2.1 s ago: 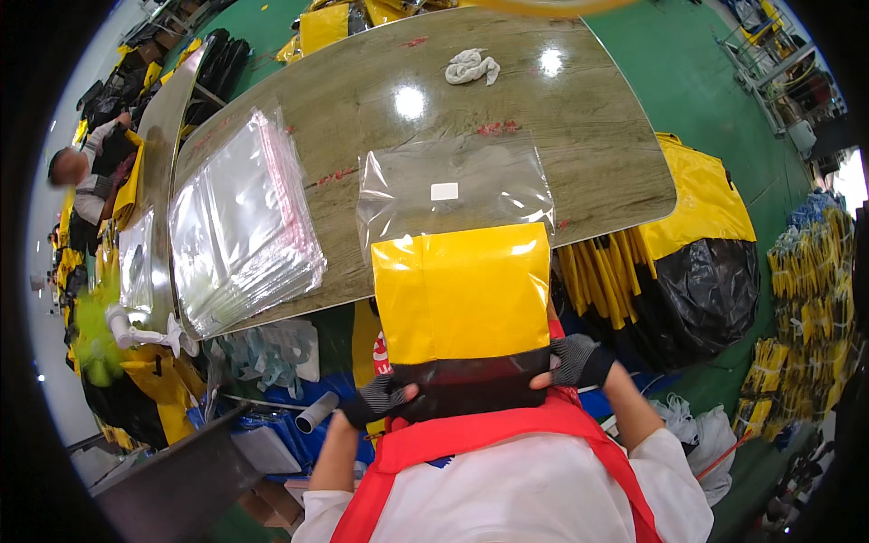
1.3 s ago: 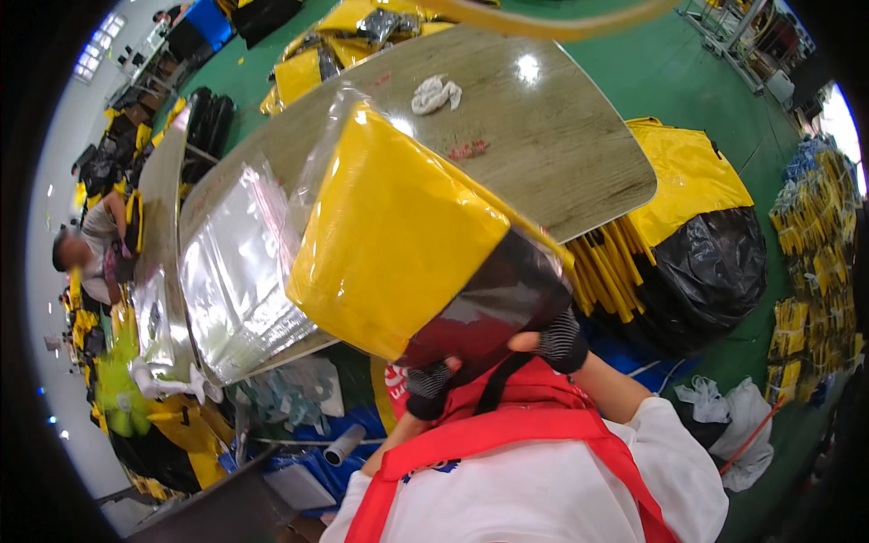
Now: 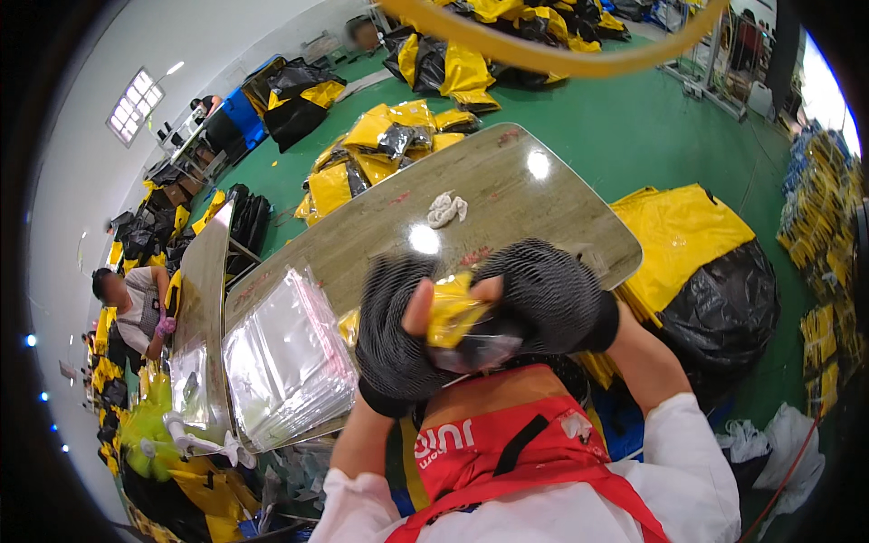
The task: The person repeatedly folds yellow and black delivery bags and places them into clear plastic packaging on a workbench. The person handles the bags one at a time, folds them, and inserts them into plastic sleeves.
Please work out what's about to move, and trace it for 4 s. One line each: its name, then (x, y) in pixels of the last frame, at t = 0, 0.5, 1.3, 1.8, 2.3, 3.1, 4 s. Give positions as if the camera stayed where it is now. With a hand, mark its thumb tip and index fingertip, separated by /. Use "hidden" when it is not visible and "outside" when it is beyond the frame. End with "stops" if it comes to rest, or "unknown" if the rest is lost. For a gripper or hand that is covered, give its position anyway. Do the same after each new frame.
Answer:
yellow and black delivery bag: (455, 315) (442, 291) (465, 408) (443, 396) (437, 391) (441, 392) (448, 388)
clear plastic sleeve: (455, 323) (438, 295) (456, 375) (438, 364) stops
left hand: (473, 351)/(427, 286) (349, 314)/(356, 284) (337, 317)/(359, 302) (355, 309)/(365, 301) (355, 304)/(367, 299) (356, 306)/(364, 299) (337, 303)/(354, 302)
right hand: (499, 339)/(482, 282) (520, 237)/(510, 238) (488, 244)/(490, 249) (359, 304)/(360, 301) (373, 284)/(374, 279) (371, 294)/(371, 290) (484, 249)/(479, 252)

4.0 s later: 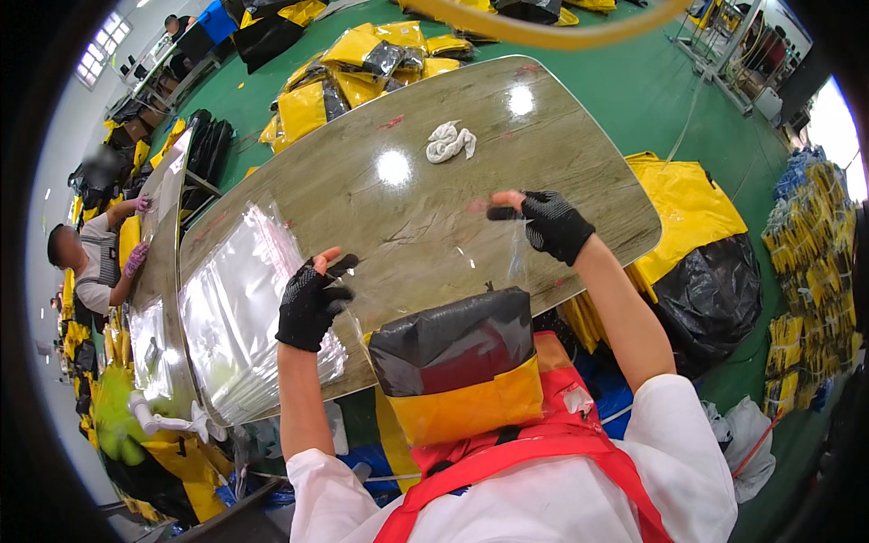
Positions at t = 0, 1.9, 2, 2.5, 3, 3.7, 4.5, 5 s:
yellow and black delivery bag: (695, 242) (609, 248) (589, 267) (431, 261) (448, 251) (441, 342) (442, 345) (465, 322)
left hand: (319, 256)/(338, 252) (479, 135)/(500, 162) (477, 152)/(466, 153) (230, 291)/(226, 283) (507, 296)/(507, 241) (215, 372)/(206, 354) (319, 446)/(306, 433) (359, 465)/(347, 444)
right hand: (514, 201)/(500, 201) (537, 401)/(515, 376) (437, 466)/(398, 449) (606, 229)/(618, 207) (509, 49)/(504, 31) (612, 323)/(608, 308) (589, 230)/(584, 200) (544, 399)/(525, 397)

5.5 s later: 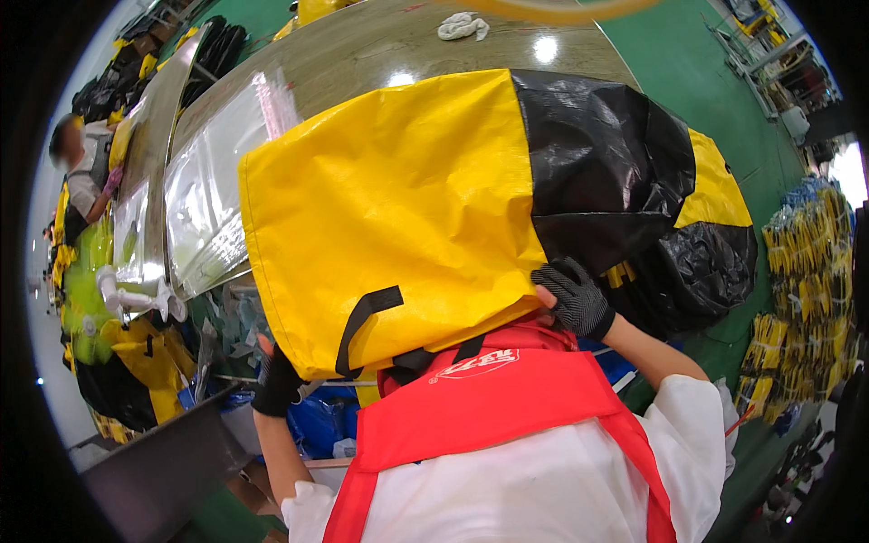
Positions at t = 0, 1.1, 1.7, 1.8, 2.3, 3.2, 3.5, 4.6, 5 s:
yellow and black delivery bag: (462, 210) (435, 166) (452, 154) (451, 152) (475, 157) (486, 134) (433, 133) (414, 170) (481, 147)
left hand: (309, 347)/(307, 325) (290, 242)/(278, 214) (324, 191)/(293, 161) (378, 184)/(362, 137) (383, 181)/(373, 136) (560, 142)/(554, 92) (490, 113)/(501, 98) (297, 202)/(303, 174) (528, 130)/(523, 87)
right hand: (539, 305)/(532, 287) (491, 109)/(499, 111) (497, 117)/(510, 114) (490, 109)/(498, 99) (587, 120)/(609, 138) (640, 124)/(636, 123) (484, 158)/(482, 116) (397, 181)/(398, 139) (456, 188)/(454, 167)

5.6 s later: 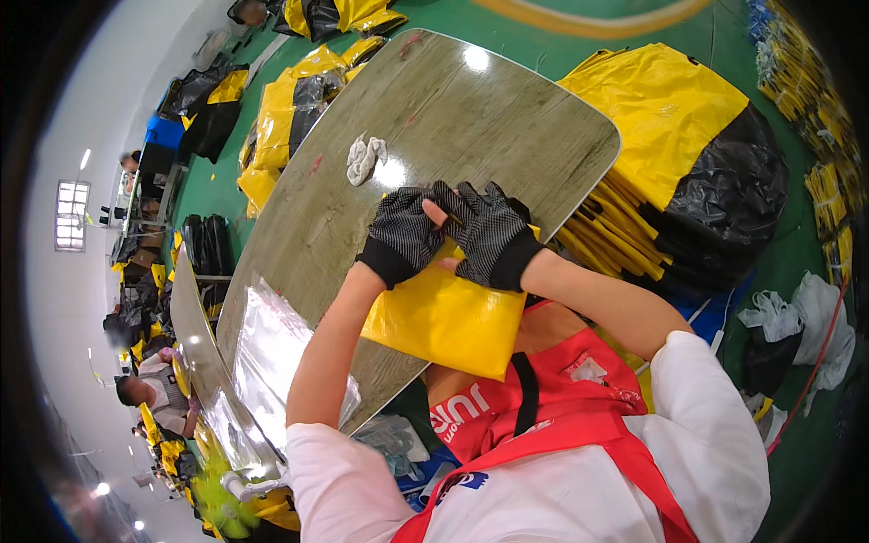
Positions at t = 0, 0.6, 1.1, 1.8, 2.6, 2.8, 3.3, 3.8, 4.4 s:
yellow and black delivery bag: (448, 292) (469, 318) (467, 269) (533, 248) (529, 280) (531, 282) (455, 380) stops
clear plastic sleeve: hidden hidden (291, 381) (291, 381) (366, 307) (369, 310) (360, 316) (367, 265) (393, 260)
left hand: (442, 233)/(450, 201) (466, 248)/(467, 216) (439, 325)/(437, 317) (301, 276)/(293, 271) (413, 323)/(397, 295) (407, 321)/(396, 295) (403, 362)/(395, 328) (416, 384)/(393, 351) (378, 379)/(364, 353)
right hand: (442, 264)/(431, 205) (524, 305)/(503, 287) (520, 271)/(510, 246) (594, 260)/(586, 232) (590, 257)/(575, 238) (593, 261)/(580, 244) (517, 346)/(504, 315) (474, 277)/(479, 272) (526, 312)/(526, 315)

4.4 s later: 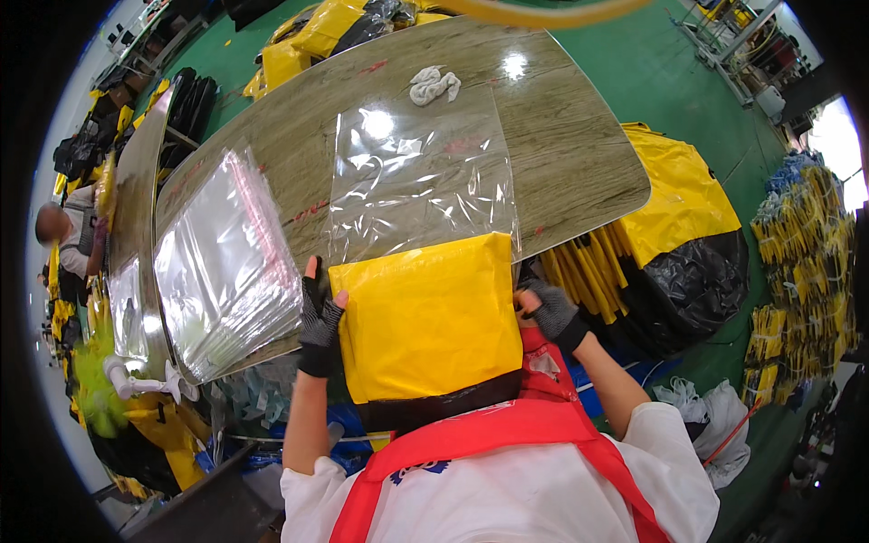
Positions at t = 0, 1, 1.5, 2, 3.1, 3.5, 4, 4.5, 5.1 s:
yellow and black delivery bag: (428, 330) (460, 337) (453, 338) (450, 341) (496, 169) (475, 174) (463, 214) (448, 213) (454, 265)
clear plastic sleeve: (421, 183) (440, 241) (434, 274) (434, 293) (461, 159) (443, 170) (462, 218) (445, 216) (449, 254)
left hand: (350, 294)/(342, 262) (403, 342)/(401, 318) (418, 418)/(415, 387) (435, 432)/(426, 391) (567, 307)/(576, 233) (498, 323)/(458, 252) (316, 226)/(337, 167) (301, 253)/(311, 226) (126, 228)/(182, 210)
right hand: (523, 289)/(517, 293) (516, 304)/(507, 291) (529, 376)/(528, 364) (520, 391)/(518, 356) (578, 214)/(565, 182) (566, 204)/(597, 140) (577, 143)/(559, 135) (560, 144)/(545, 138) (700, 83)/(665, 67)

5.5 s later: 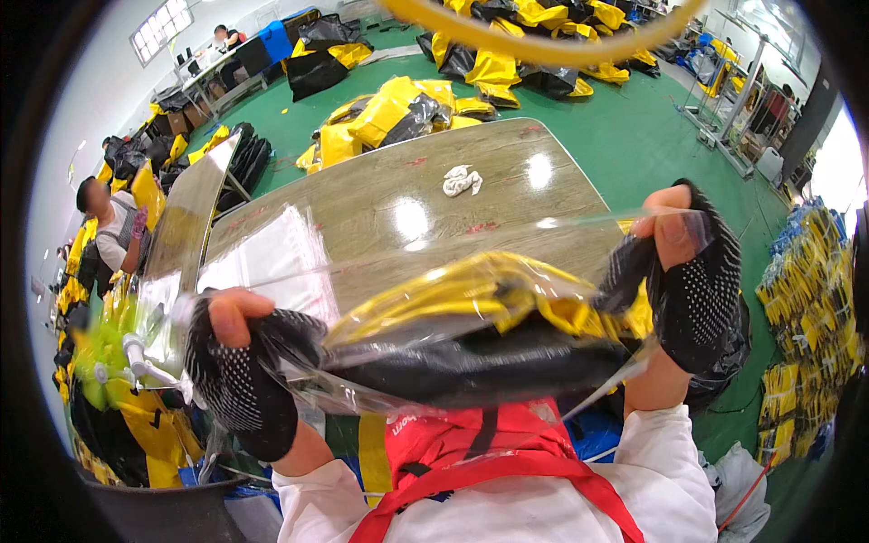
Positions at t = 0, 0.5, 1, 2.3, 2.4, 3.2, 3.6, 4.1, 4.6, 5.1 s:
yellow and black delivery bag: (475, 333) (455, 353) (449, 348) (444, 382) (438, 367) hidden hidden hidden hidden hidden
clear plastic sleeve: (464, 319) (452, 325) (445, 321) (443, 369) (439, 357) hidden hidden hidden hidden hidden
yellow and black delivery bag: (683, 299) (683, 299) (683, 299) (677, 297) (678, 297) (624, 315) (579, 326) (468, 295) (444, 275) (445, 246)
left hand: (219, 298)/(255, 303) (368, 248)/(386, 249) (354, 252)/(373, 254) (365, 332)/(367, 318) (360, 316)/(367, 305) (486, 179)/(508, 204) (426, 229)/(420, 211) (261, 302)/(272, 303) (276, 282)/(261, 275) (458, 292)/(453, 253)
right hand: (653, 207)/(632, 231) (420, 242)/(415, 238) (549, 114)/(553, 112) (610, 291)/(628, 281) (613, 293)/(630, 285) (486, 432)/(463, 406) (439, 400)/(428, 365) (625, 261)/(632, 263) (634, 229)/(644, 214) (483, 85)/(480, 73)

